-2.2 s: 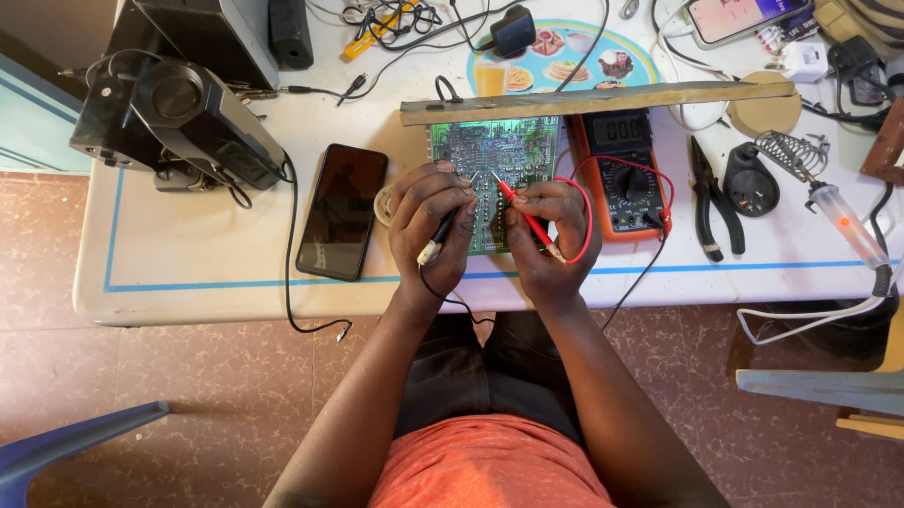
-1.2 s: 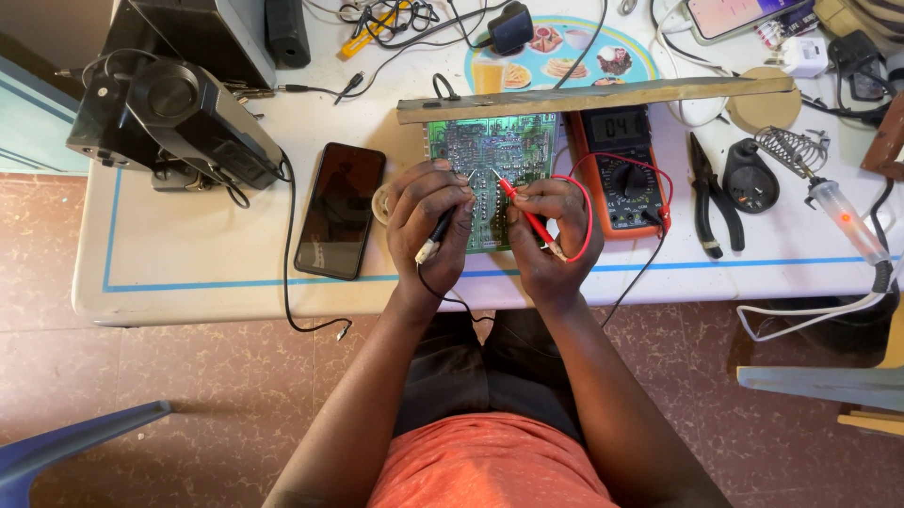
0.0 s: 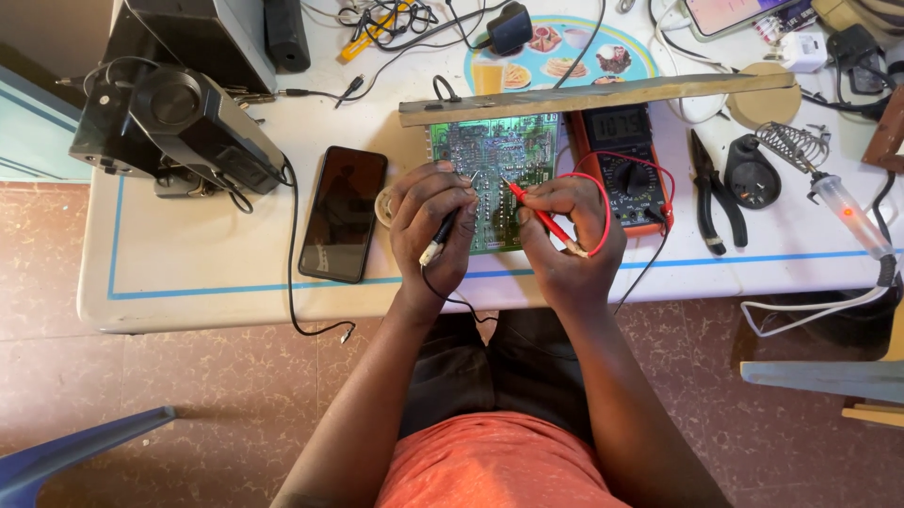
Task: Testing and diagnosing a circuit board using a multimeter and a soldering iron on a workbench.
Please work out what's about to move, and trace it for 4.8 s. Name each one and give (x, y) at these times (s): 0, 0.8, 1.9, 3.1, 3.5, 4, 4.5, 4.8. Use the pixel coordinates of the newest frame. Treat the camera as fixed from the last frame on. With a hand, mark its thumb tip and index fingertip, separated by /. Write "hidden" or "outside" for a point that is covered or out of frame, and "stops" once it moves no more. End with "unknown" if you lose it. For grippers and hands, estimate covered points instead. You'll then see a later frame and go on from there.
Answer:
red multimeter probe: (544, 216) (542, 218) (539, 219) (578, 280) (549, 309) (503, 270) (500, 270) (496, 274)
black multimeter probe: (445, 230) (450, 230) (452, 229) (453, 277) (484, 329) (446, 297) (444, 299) (434, 300)
left hand: (478, 199)/(475, 193) (488, 200)/(484, 193) (491, 202)/(488, 195) (493, 244)/(503, 240) (521, 321)/(523, 286) (485, 284)/(492, 273) (484, 285)/(493, 270) (479, 289)/(489, 275)
right hand: (525, 206)/(528, 202) (524, 205)/(533, 202) (524, 208)/(531, 206) (552, 268)/(544, 257) (516, 315)/(516, 271) unknown

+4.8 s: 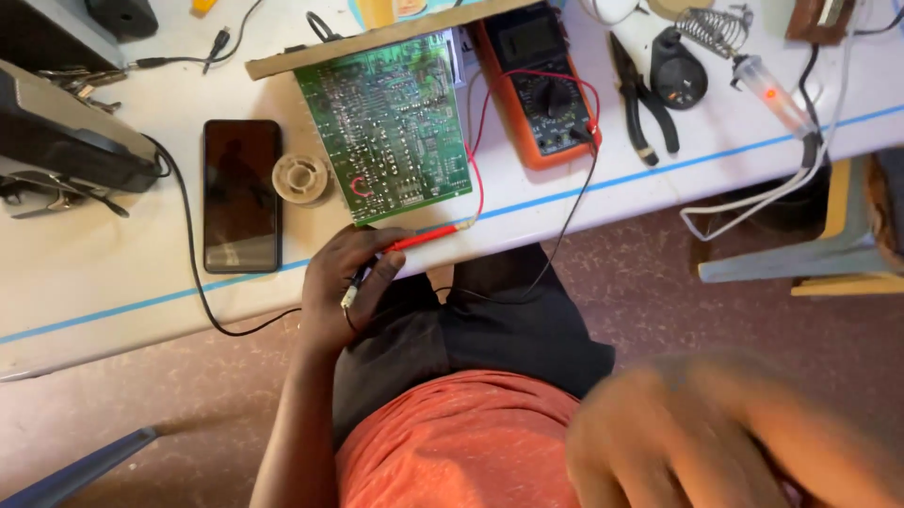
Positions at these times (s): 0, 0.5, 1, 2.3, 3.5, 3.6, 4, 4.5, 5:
green circuit board with metal panel: (384, 121) (384, 121) (395, 139) (381, 116) stops
red multimeter probe: (422, 236) (490, 237) (515, 143) (505, 141) (503, 134) (505, 127) (492, 140) (491, 139) (476, 122)
black multimeter probe: (360, 277) (393, 298) (310, 191) (365, 207) stops
left hand: (407, 255)/(417, 238) (425, 274)/(433, 252) (348, 169)/(349, 154) (391, 169)/(394, 157) stops
right hand: (527, 398)/(534, 446) (492, 227)/(470, 216) (487, 138)/(490, 129) (492, 121)/(478, 135) (486, 119)/(483, 128) (488, 118)/(482, 128) (474, 127)/(470, 135) (475, 126)/(468, 134) (454, 102)/(466, 129)

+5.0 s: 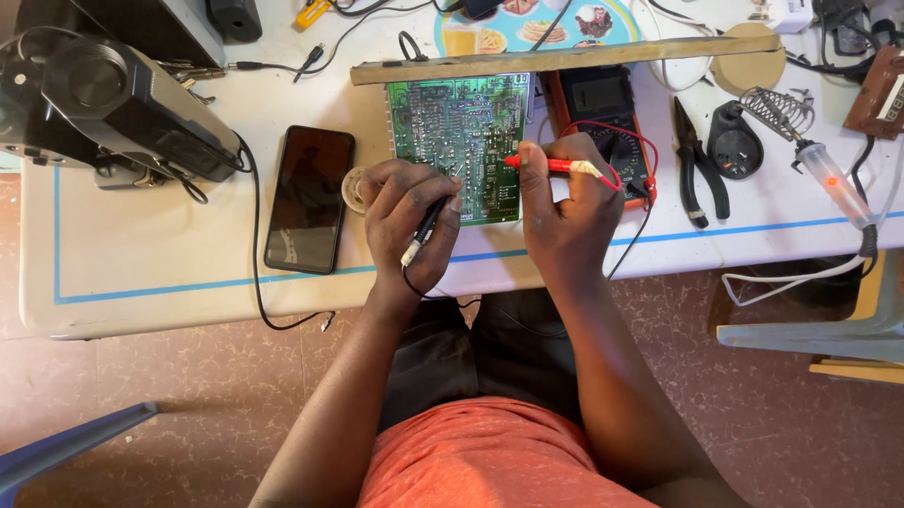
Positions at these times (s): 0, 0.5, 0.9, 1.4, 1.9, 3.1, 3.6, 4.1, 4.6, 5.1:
red multimeter probe: (548, 164) (583, 204) (539, 205) (591, 206) (544, 188) (534, 188) (533, 188) (534, 186) (537, 193) (539, 193)
black multimeter probe: (425, 227) (430, 231) (432, 233) (423, 242) (426, 209) (411, 217) stops
left hand: (460, 197)/(464, 186) (462, 199)/(467, 189) (465, 203)/(470, 192) (459, 207)/(456, 194) (461, 182)/(453, 174) (446, 187)/(444, 178) stops
right hand: (533, 143)/(537, 169) (565, 186)/(548, 175) (518, 195)/(509, 190) (577, 195)/(567, 171) (519, 180)/(522, 174) (517, 173)/(514, 171) (515, 176)/(513, 175) (517, 173)/(515, 172) (519, 181)/(514, 181) (522, 182)/(516, 179)

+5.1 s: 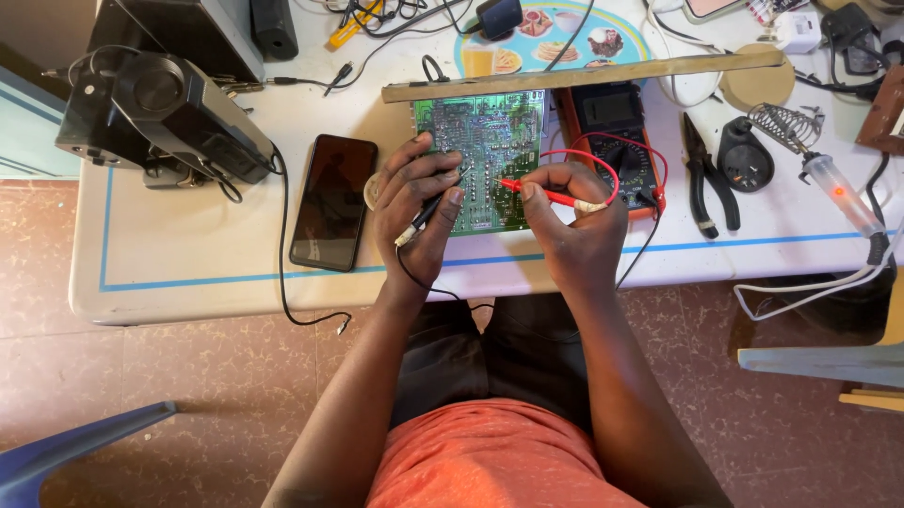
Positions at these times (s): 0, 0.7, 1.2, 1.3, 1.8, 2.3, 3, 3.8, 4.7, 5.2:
red multimeter probe: (545, 193) (544, 187) (544, 190) (544, 188) (546, 182) (545, 185) (551, 181) (560, 186) stops
right hand: (529, 183)/(524, 180) (527, 176)/(527, 173) (529, 179)/(526, 177) (529, 178)/(526, 175) (531, 170)/(531, 166) (526, 172)/(528, 168) (529, 169)/(527, 168) (543, 171)/(538, 169) (548, 167)/(543, 162) (545, 166)/(542, 161)

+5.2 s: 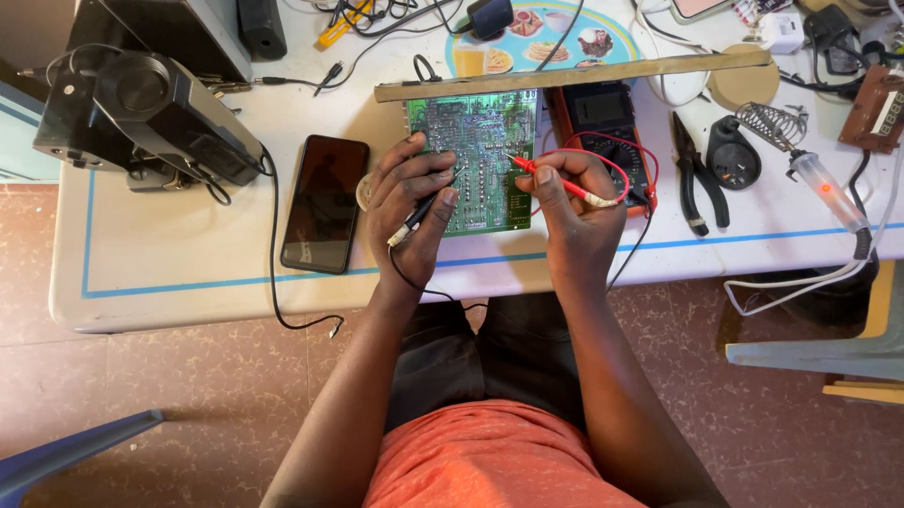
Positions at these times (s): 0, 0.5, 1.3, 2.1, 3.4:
red multimeter probe: (558, 181) (559, 177) (561, 179) (559, 187) (565, 223)
right hand: (542, 166)/(538, 162) (548, 165)/(543, 162) (546, 163)/(542, 160) (544, 172)/(540, 168) (682, 217)/(683, 200)

